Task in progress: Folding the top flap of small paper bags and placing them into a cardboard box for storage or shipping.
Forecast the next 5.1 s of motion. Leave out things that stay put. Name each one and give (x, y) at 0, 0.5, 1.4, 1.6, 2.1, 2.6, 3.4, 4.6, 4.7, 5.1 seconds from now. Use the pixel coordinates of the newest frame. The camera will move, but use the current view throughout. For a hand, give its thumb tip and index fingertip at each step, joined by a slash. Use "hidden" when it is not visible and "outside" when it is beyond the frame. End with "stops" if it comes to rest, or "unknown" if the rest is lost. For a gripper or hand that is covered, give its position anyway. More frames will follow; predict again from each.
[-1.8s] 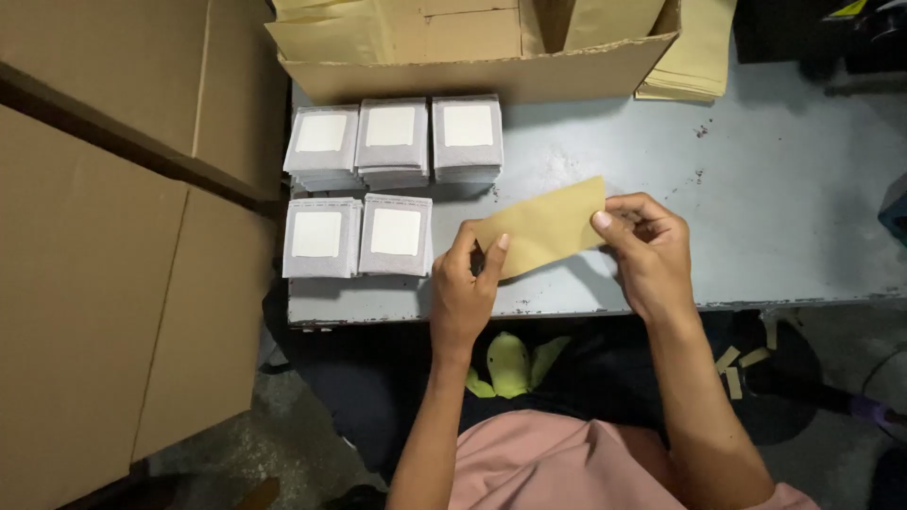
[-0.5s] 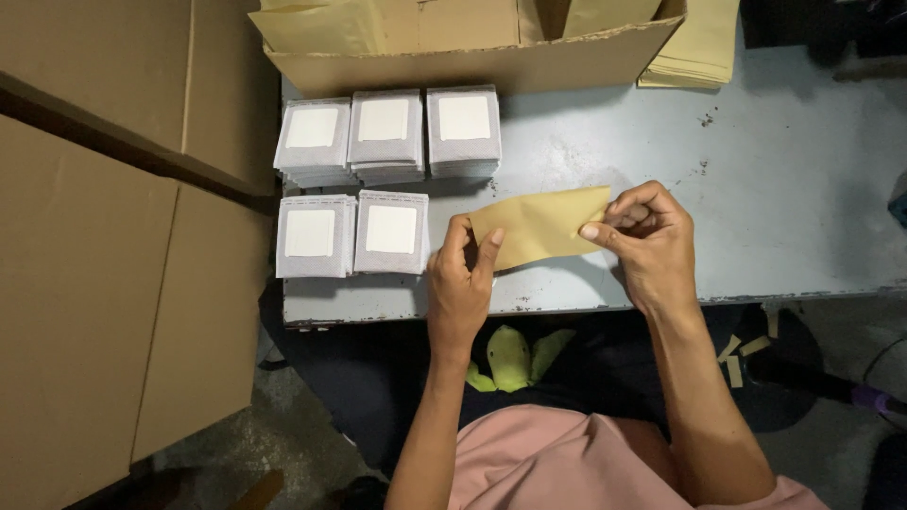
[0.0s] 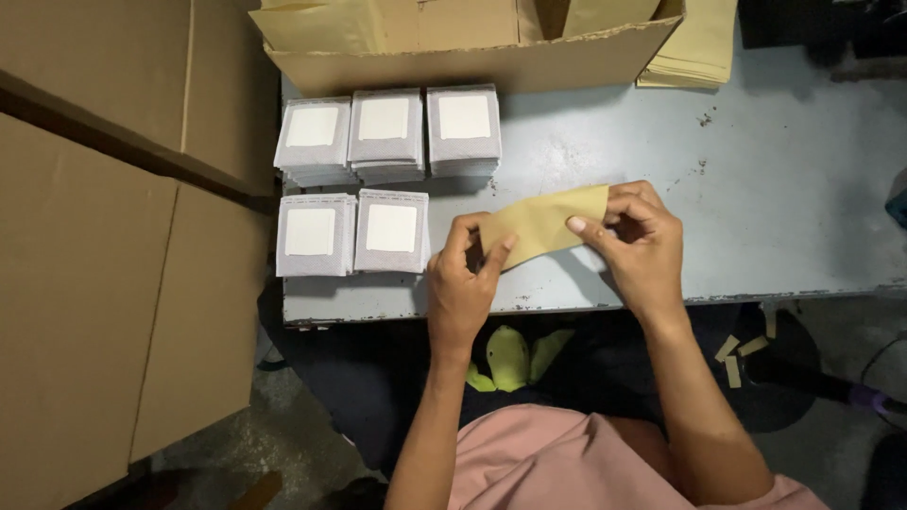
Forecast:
tan paper bag: (546, 224) (556, 221) (584, 220) (585, 220) (574, 237) (579, 221) (252, 334) (339, 230) (344, 227) (342, 222)
grey-white filter sachet: (391, 229) (391, 229) (391, 229) (391, 229) (391, 229) (391, 229) (453, 261) (550, 203) (550, 221) (506, 226)
left hand: (509, 240)/(493, 231) (505, 237)/(496, 231) (521, 250)/(520, 233) (523, 249)/(520, 220) (520, 252)/(515, 235) (480, 330)/(420, 255) (246, 350)/(187, 321) (303, 224)/(293, 204) (307, 219)/(298, 202) (329, 211)/(299, 201)
right hand: (571, 222)/(591, 214) (596, 221)/(597, 215) (650, 197)/(615, 205) (650, 195)/(615, 204) (644, 212)/(613, 226) (643, 260)/(642, 269) (401, 289)/(394, 266) (526, 218)/(568, 209) (510, 229)/(558, 222) (474, 231)/(502, 236)

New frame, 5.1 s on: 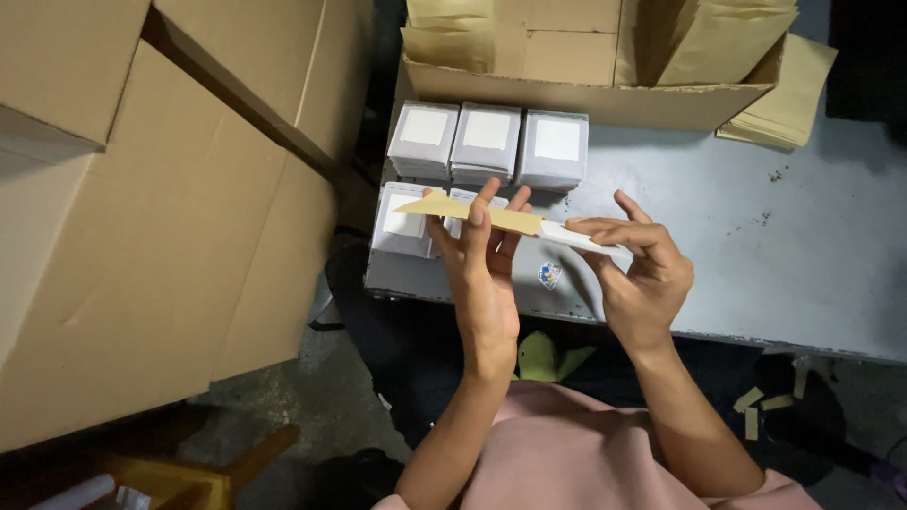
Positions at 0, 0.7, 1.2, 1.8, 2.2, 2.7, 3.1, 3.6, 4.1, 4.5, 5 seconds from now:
tan paper bag: (471, 214) (505, 207) (520, 209) (650, 253) (628, 254) (625, 227) (645, 211) (644, 225) (631, 239) (642, 216) (664, 231)
left hand: (478, 205)/(429, 191) (533, 204)/(440, 185) (548, 207)/(459, 184) (620, 249)/(612, 235) (610, 253)/(608, 239) (606, 259)/(590, 224) (602, 248)/(594, 215) (587, 242)/(592, 235) (587, 268)/(601, 249) (611, 252)/(605, 266) (614, 249)/(614, 253)
right hand: (569, 239)/(596, 247) (581, 228)/(595, 221) (574, 248)/(598, 214) (694, 214)/(680, 230) (649, 222)/(646, 231) (622, 235)/(638, 215) (656, 227)/(671, 201) (693, 232)/(665, 211) (643, 253)/(653, 219) (633, 247)/(656, 214) (697, 218)/(680, 213)

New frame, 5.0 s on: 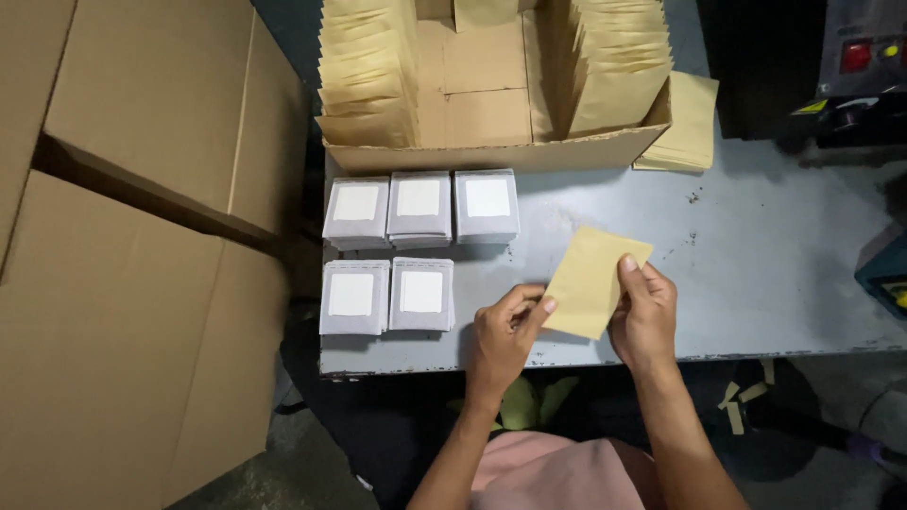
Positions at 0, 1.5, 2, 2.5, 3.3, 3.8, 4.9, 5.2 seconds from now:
tan paper bag: (592, 282) (552, 92) outside outside outside outside stops
left hand: (552, 302)/(554, 304) (535, 84)/(536, 54) outside outside outside (587, 103)/(590, 60) (551, 312)/(555, 292) (552, 318)/(555, 298)
right hand: (624, 258)/(608, 254) (596, 55)/(612, 51) outside outside outside (729, 17)/(740, 17) (664, 172)/(657, 164) (668, 171)/(663, 170)

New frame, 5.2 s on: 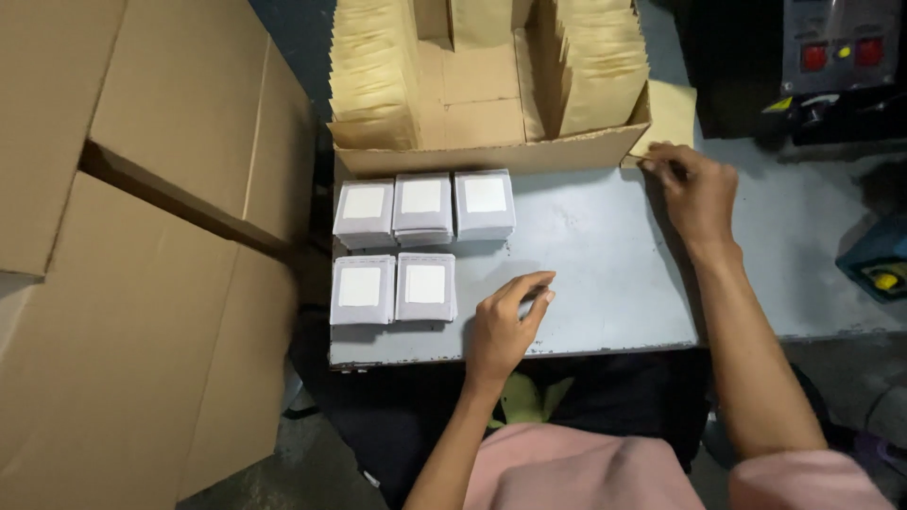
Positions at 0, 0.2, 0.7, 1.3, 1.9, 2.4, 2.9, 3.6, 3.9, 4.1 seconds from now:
tan paper bag: (667, 120) (726, 132) (551, 264) (567, 261) (570, 264) (556, 251) (555, 254) (556, 248) stops
left hand: (549, 294)/(551, 275) (549, 294)/(548, 273) (526, 278)/(510, 256) (555, 296)/(522, 255) (549, 294)/(539, 273) (522, 274)/(518, 280) (522, 275)/(515, 278) (509, 267)/(510, 267) (507, 267)/(509, 267) (501, 267)/(510, 273)
right hand: (653, 163)/(648, 161) (757, 170)/(766, 168) (571, 271)/(584, 226) (582, 269)/(600, 253) (602, 259)/(604, 253) (586, 263)/(593, 247) (587, 261)/(595, 245) (581, 271)/(598, 255) (581, 264)/(584, 258) (580, 261)/(581, 263)

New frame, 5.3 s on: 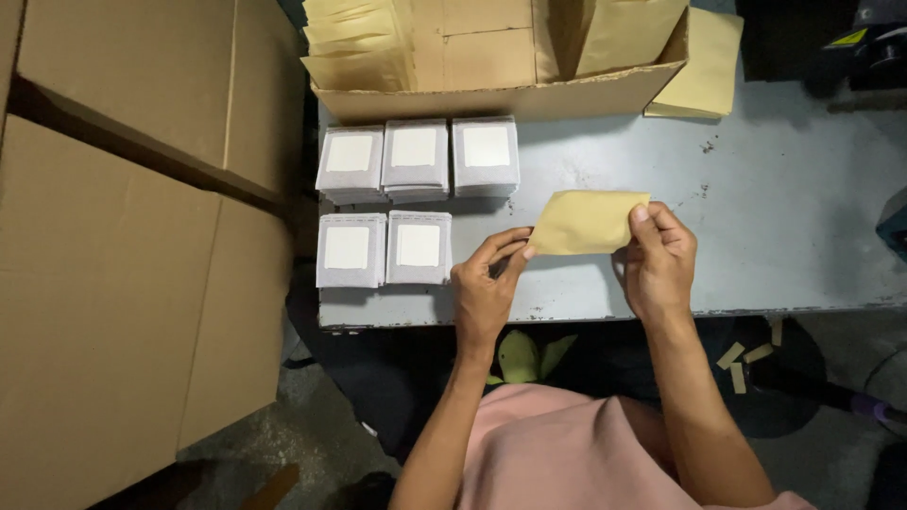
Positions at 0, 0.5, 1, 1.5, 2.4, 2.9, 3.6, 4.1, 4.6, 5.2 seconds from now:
tan paper bag: (588, 222) (565, 243) (604, 222) (506, 293) (300, 337) (412, 282) (458, 254) (474, 257) (500, 262) (582, 247)
grey-white filter sachet: (417, 245) (417, 245) (417, 245) (417, 245) (412, 255) (545, 220) (561, 254) hidden hidden hidden
left hand: (535, 245)/(529, 228) (519, 242)/(524, 237) (518, 260)/(474, 209) (528, 317)/(451, 221) (292, 372)/(238, 316) (405, 290)/(354, 241) (444, 248)/(406, 227) (471, 250)/(418, 228) (476, 251)/(450, 231) (557, 268)/(545, 251)
right hand: (637, 209)/(621, 215) (610, 221)/(596, 235) (662, 251)/(643, 242) (531, 377)/(524, 314) (404, 299)/(375, 289) (550, 237)/(557, 219) (549, 265)/(571, 267) (534, 265)/(536, 256) (513, 285)/(576, 229) (589, 218)/(590, 218)

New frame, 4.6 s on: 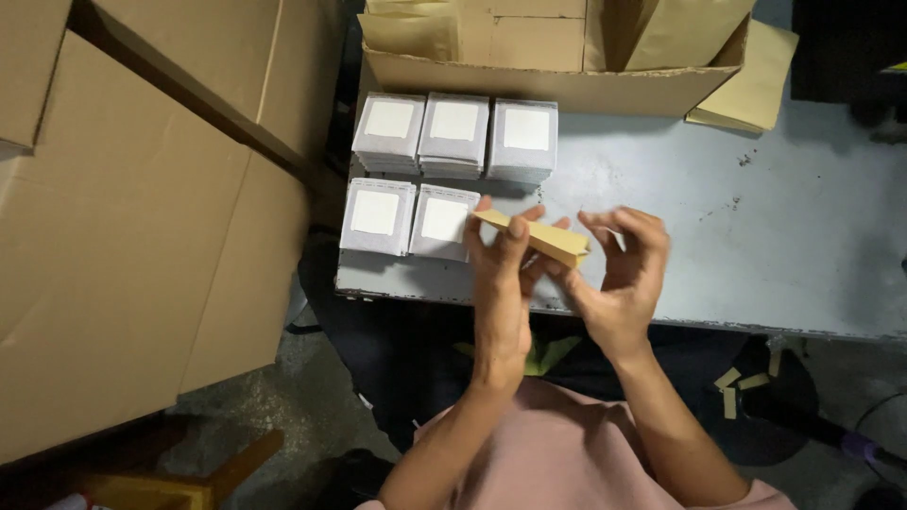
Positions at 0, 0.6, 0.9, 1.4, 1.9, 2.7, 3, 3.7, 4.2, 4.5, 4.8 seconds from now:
tan paper bag: (534, 237) (612, 237) (595, 223) (587, 215) (620, 230) outside outside outside outside outside outside
left hand: (517, 218)/(484, 203) (584, 255)/(573, 237) (560, 237)/(550, 221) (551, 241)/(543, 211) (575, 269)/(570, 251) outside outside outside outside outside outside
right hand: (543, 262)/(615, 213) (624, 208)/(624, 210) (587, 242)/(605, 207) (591, 260)/(613, 186) (668, 201)/(642, 212) outside outside outside outside outside outside

